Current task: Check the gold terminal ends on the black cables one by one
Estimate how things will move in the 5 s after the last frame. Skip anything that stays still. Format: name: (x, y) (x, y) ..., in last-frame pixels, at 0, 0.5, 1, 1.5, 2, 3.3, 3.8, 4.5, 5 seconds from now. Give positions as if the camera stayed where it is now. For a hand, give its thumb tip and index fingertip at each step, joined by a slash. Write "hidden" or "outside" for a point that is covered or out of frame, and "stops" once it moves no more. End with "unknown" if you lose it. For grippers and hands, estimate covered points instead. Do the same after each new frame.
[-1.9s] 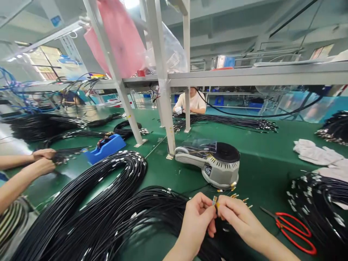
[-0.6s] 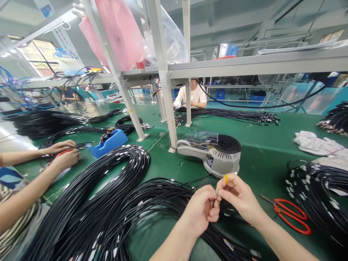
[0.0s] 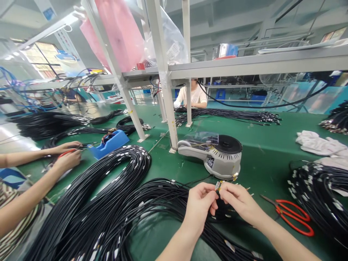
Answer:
left hand: (218, 192)/(218, 190) (218, 195)/(220, 194) (220, 192)/(216, 199) (217, 191)/(211, 187) (220, 191)/(217, 195) (218, 197)/(219, 205) (245, 242)/(242, 237) outside/(246, 244) (246, 251)/(241, 241)
right hand: (219, 189)/(227, 203) (220, 192)/(229, 204) (217, 194)/(225, 206) (222, 187)/(217, 186) (221, 185)/(221, 193) (235, 173)/(226, 176) (218, 154)/(218, 155) (207, 147)/(203, 150) (231, 146)/(226, 135)

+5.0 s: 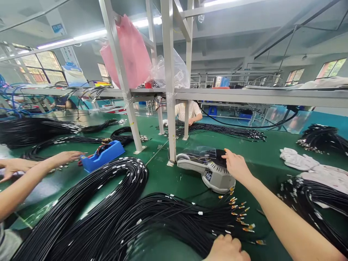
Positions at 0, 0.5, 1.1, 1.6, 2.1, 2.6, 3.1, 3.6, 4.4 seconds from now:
black cable with metal terminal: hidden hidden hidden (232, 215) (224, 206) (224, 210) (224, 210) (214, 202) (223, 203)
small piece of yellow tape: hidden (245, 158) (270, 180) (236, 197) (230, 193) (225, 210) (224, 210) (217, 208) (223, 206)
left hand: outside/(242, 260) outside outside (232, 221)/(230, 227) (225, 208)/(221, 212) (226, 212)/(226, 218) (225, 213)/(224, 221) (215, 199)/(213, 213) (225, 206)/(220, 212)
right hand: (227, 160)/(222, 150) (244, 168)/(241, 159) (269, 190)/(263, 184) (238, 212)/(232, 201) (231, 200)/(228, 199) (225, 208)/(234, 224) (225, 209)/(236, 225) (222, 208)/(226, 220) (226, 203)/(226, 212)

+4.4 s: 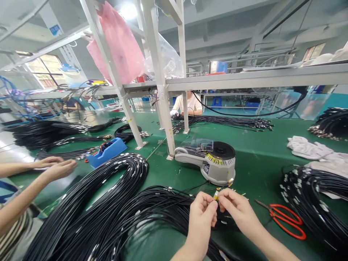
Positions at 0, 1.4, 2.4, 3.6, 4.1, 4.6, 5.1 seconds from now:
black cable with metal terminal: (216, 196) (220, 209) hidden hidden hidden hidden hidden
small piece of yellow tape: (216, 198) (220, 209) hidden hidden hidden hidden hidden
small piece of yellow tape: hidden hidden hidden (209, 190) (203, 186) stops
left hand: (218, 199)/(213, 205) (219, 201)/(221, 215) (234, 251)/(240, 239) (205, 188)/(205, 189) (202, 187)/(202, 188) (204, 188)/(203, 190) (201, 185)/(201, 193)
right hand: (220, 195)/(220, 204) (220, 201)/(220, 207) (237, 167)/(235, 173) (211, 190)/(212, 201) (204, 186)/(207, 198) (204, 187)/(208, 201) (202, 188)/(205, 201)

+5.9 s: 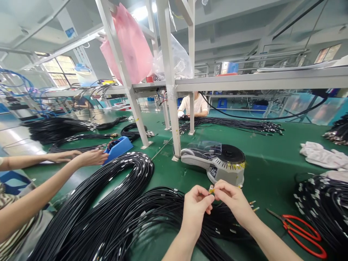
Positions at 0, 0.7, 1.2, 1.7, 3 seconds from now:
black cable with metal terminal: (211, 190) (211, 190) (212, 191) (215, 200) hidden
left hand: (214, 195)/(207, 196) (211, 192)/(212, 200) (213, 192)/(214, 202) (217, 198)/(217, 211) outside/(240, 252)
right hand: (214, 190)/(216, 197) (213, 190)/(214, 199) (214, 191)/(212, 193) (215, 196)/(220, 204) (246, 154)/(247, 159)

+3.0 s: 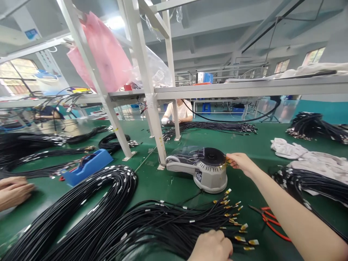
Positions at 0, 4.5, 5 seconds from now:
small piece of yellow tape: (226, 158) (203, 203) (200, 201)
left hand: outside/(227, 254) (201, 207)/(197, 200) (202, 205)/(201, 203)
right hand: (226, 154)/(227, 159) (207, 202)/(209, 207) (202, 201)/(205, 206)

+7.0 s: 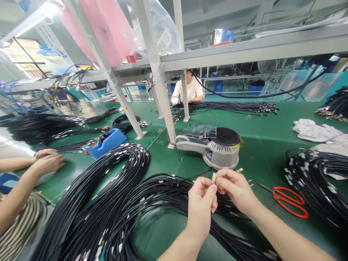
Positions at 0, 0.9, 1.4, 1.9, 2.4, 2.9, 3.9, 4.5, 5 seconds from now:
black cable with metal terminal: (214, 179) (223, 199) (224, 190) hidden hidden hidden hidden hidden hidden
black cable with metal terminal: hidden hidden hidden hidden hidden (241, 200) (229, 195) (213, 179) (217, 180)
small piece of yellow tape: (214, 181) (223, 197) (232, 181) hidden hidden hidden hidden hidden hidden
small piece of yellow tape: hidden hidden hidden (242, 144) (279, 148) (262, 170) (230, 165) (218, 182) (217, 183)
left hand: (216, 183)/(213, 188) (225, 195)/(226, 209) (224, 197)/(227, 198) (231, 212)/(235, 195) (249, 244)/(250, 237) (239, 209)/(240, 218) (233, 198)/(228, 202) (220, 184)/(216, 184) (220, 186)/(219, 187)
right hand: (217, 178)/(218, 182) (224, 196)/(224, 196) (248, 154)/(244, 150) (239, 138)/(242, 142) (284, 149)/(283, 150) (263, 178)/(261, 171) (227, 180)/(227, 165) (221, 180)/(224, 191) (219, 181)/(223, 189)

